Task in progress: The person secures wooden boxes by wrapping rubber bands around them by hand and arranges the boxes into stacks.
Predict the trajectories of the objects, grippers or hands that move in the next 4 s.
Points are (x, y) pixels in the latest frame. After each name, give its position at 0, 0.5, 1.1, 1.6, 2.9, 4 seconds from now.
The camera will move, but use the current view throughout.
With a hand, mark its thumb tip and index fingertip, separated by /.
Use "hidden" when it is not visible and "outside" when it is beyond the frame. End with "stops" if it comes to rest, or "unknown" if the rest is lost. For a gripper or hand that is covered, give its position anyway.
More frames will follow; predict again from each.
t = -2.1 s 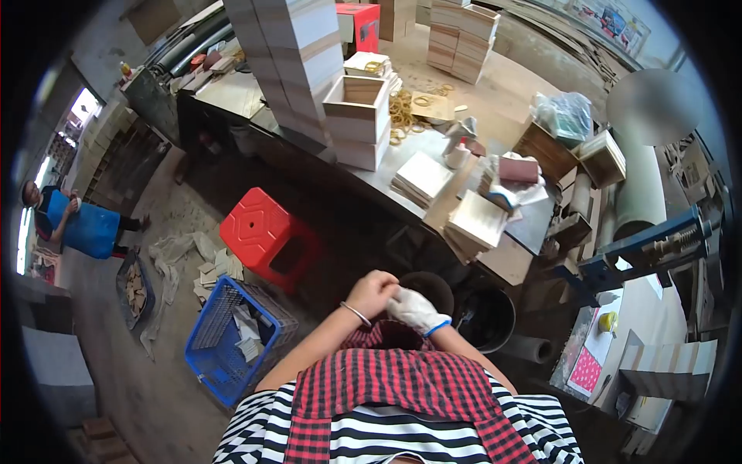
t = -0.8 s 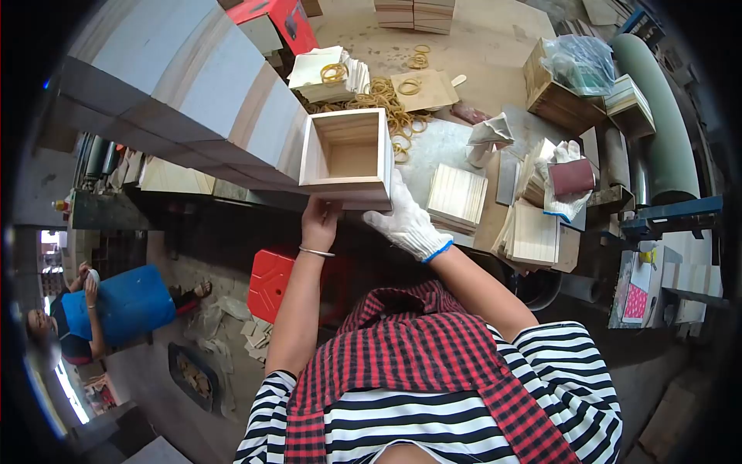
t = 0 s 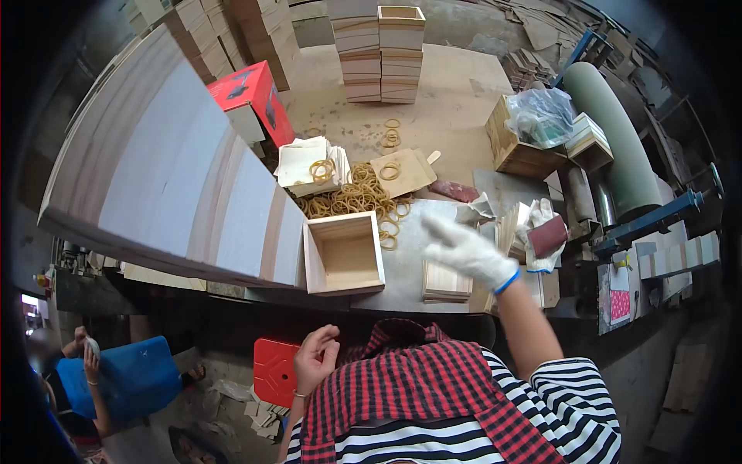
stack of wooden boxes: (380, 72) (380, 72) (380, 72) (380, 72) (407, 100) (452, 66)
open wooden box: (351, 3) hidden hidden hidden (369, 24) outside
open wooden box: (401, 27) (401, 27) (401, 27) (401, 27) (434, 45) (515, 17)
open wooden box: (355, 31) (355, 31) (355, 31) (355, 31) (384, 55) (440, 2)
left hand: (328, 342)/(321, 324) (404, 77)/(399, 69) (322, 71)/(314, 84) (326, 57)/(322, 71) (355, 83)/(363, 94) (377, 23)/(371, 43)
right hand: (430, 253)/(428, 214) (473, 61)/(466, 69) (442, 72)/(440, 85) (429, 57)/(419, 69) (448, 96)/(443, 96) (529, 80)/(510, 82)

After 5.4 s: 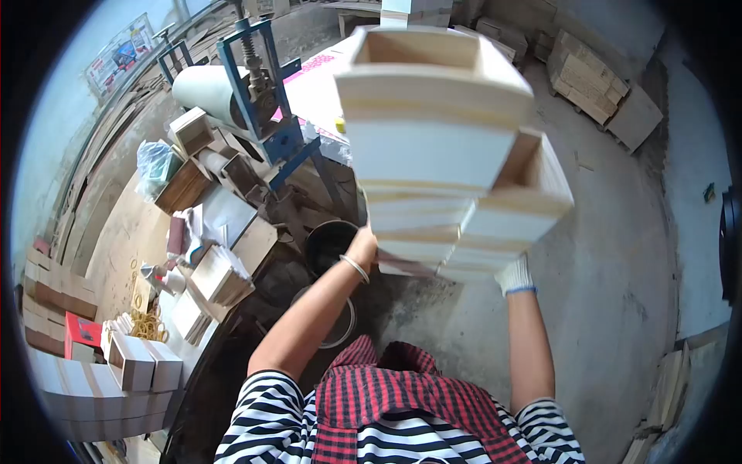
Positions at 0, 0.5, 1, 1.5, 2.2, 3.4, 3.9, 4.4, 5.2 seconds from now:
stack of wooden boxes: (443, 251) (489, 205) (431, 114) (354, 73) (339, 109) (345, 85) stops
open wooden box: (431, 104) (501, 121) (389, 39) (297, 27) (281, 80) (407, 75) (434, 68) (408, 82) (431, 79)
open wooden box: (522, 191) (552, 179) (459, 69) (357, 31) (342, 74) (344, 48) stops
open wooden box: (417, 210) (480, 168) (408, 80) (321, 48) (304, 94) (314, 61) stops
bunch of yellow rubber bands: hidden hidden hidden hidden hidden (419, 72) (450, 68) (448, 71) hidden
left hand: (386, 221)/(388, 218) (437, 160)/(445, 178) (392, 101)/(392, 104) (322, 64)/(323, 72) (305, 113)/(305, 115) (406, 81)/(399, 82) (437, 73)/(419, 77) (418, 76)/(397, 89) (421, 71)/(412, 86)
right hand: (515, 230)/(502, 222) (535, 202)/(524, 198) (469, 91)/(459, 92) (380, 44)/(371, 50) (360, 81)/(353, 85) (413, 68)/(409, 71) (449, 59)/(442, 62) (443, 66)/(445, 69) (423, 69)/(420, 76)

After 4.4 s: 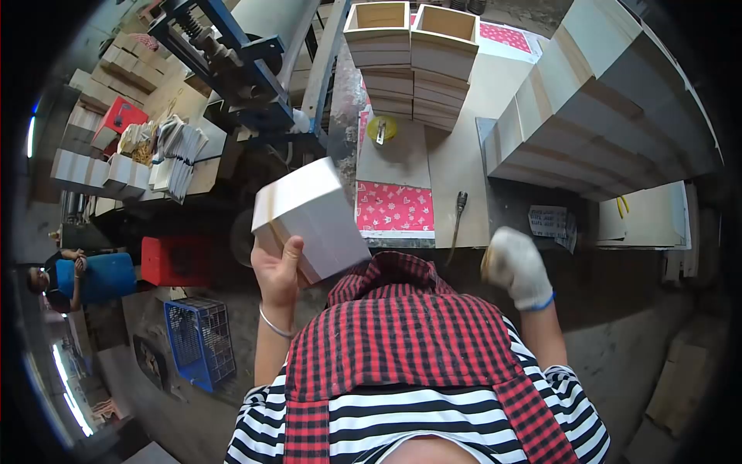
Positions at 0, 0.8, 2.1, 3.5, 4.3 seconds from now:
open wooden box: (311, 223) (393, 250) (400, 257) (395, 232) (440, 145)
bunch of yellow rubber bands: (488, 264) hidden (450, 230) hidden (451, 234)
left hand: (295, 242)/(288, 214) (327, 236)/(360, 220) (333, 235)/(368, 231) (336, 191)/(381, 193) (420, 172)/(417, 159)
right hand: (496, 247)/(494, 252) (432, 212)/(422, 214) (435, 238)/(433, 230) (376, 261)/(362, 266) (451, 218)/(447, 229)

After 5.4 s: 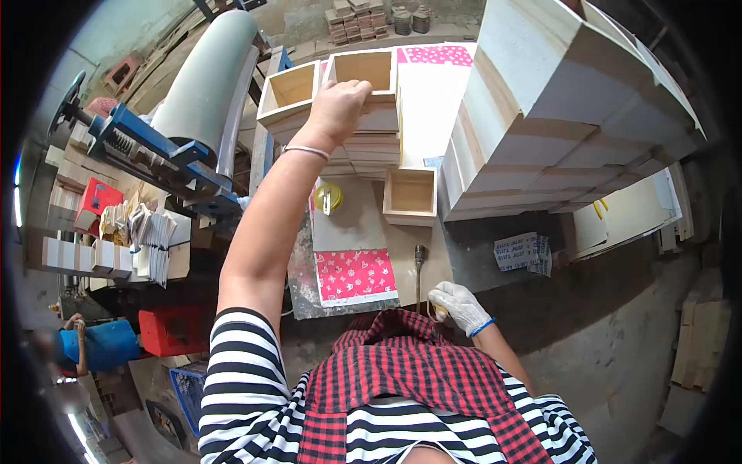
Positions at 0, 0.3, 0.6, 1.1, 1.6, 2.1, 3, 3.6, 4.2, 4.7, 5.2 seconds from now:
open wooden box: (363, 84) (371, 182) (331, 293) (318, 321) (322, 328) (319, 309) (322, 320) (332, 336) (336, 329) (353, 335) (386, 338)
bunch of yellow rubber bands: (436, 310) (430, 252) (397, 271) (383, 313) (375, 358) (370, 328) (363, 276) (380, 294) (339, 241) (338, 257) (340, 249)
left hand: (364, 104)/(363, 94) (328, 217)/(320, 188) (295, 317)/(296, 285) (279, 338)/(283, 308) (282, 347)/(279, 314) (256, 309)/(274, 282) (268, 309)/(291, 293) (266, 314)/(305, 297) (259, 309)/(301, 284) (297, 316)/(330, 291) (329, 341)/(319, 262)
right hand: (434, 294)/(436, 302) (441, 241)/(434, 244) (392, 277)/(387, 274) (381, 326)/(378, 320) (388, 354)/(389, 350) (345, 254)/(341, 258) (355, 282)/(359, 284) (376, 309)/(376, 302) (325, 254)/(333, 255) (340, 248)/(340, 252) (350, 230)/(341, 242)

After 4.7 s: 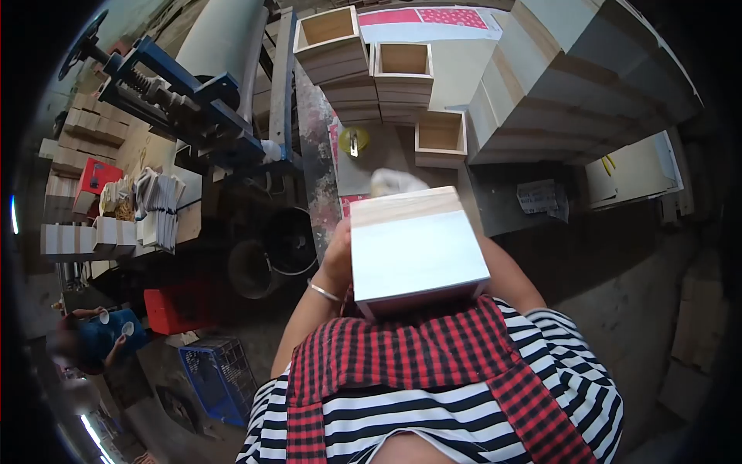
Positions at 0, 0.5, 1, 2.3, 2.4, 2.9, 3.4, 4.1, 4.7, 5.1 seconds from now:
open wooden box: (441, 138) (441, 138) (441, 138) (441, 138) (441, 138) (438, 153) (437, 160) (436, 161) (435, 155) (435, 155)
open wooden box: (417, 251) (452, 252) (436, 102) (451, 108) (460, 106) (438, 113) (435, 119) (436, 120) (445, 117) (445, 117)
bunch of yellow rubber bands: (380, 186) (403, 159) (460, 236) (473, 244) (476, 240) (472, 158) (478, 177) (477, 153) (483, 180) (474, 217)
left hand: (358, 231)/(387, 209) (415, 240)/(389, 166) (440, 141)/(440, 119) (465, 143)/(462, 128) (469, 135)/(466, 113) (422, 150)/(416, 139) (425, 158)/(422, 153) (419, 158)/(418, 156) (409, 148)/(401, 129) (342, 45)/(341, 24)
right hand: (383, 176)/(381, 182) (413, 141)/(403, 154) (463, 224)/(459, 229) (477, 231)/(473, 238) (480, 227)/(479, 232) (470, 157)/(474, 161) (476, 175)/(479, 178) (472, 155)/(476, 151) (488, 169)/(487, 174) (476, 207)/(474, 214)

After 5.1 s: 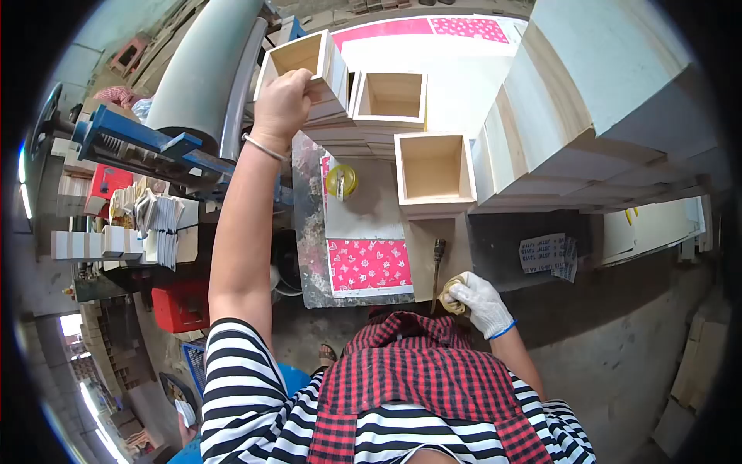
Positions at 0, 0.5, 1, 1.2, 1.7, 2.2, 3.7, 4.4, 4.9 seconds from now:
open wooden box: (301, 74) (326, 267) (295, 328) (304, 321) (294, 337) (290, 345) (259, 325) (291, 351) (267, 337)
bunch of yellow rubber bands: (452, 296) (393, 227) (342, 307) (335, 303) (320, 325) (314, 337) (348, 406) (335, 323) (351, 375)
left hand: (308, 88)/(304, 63) (275, 299)/(275, 266) (260, 351)/(259, 323) (256, 348)/(258, 320) (243, 360)/(253, 330) (239, 372)/(249, 338) (248, 358)/(240, 341) (258, 381)/(254, 352) (251, 372)/(240, 356)
right hand: (456, 285)/(453, 291) (392, 235)/(387, 234) (342, 335)/(342, 310) (327, 332)/(330, 308) (318, 348)/(321, 328) (311, 355)/(316, 335) (345, 424)/(354, 406) (329, 343)/(329, 328) (357, 399)/(356, 379)

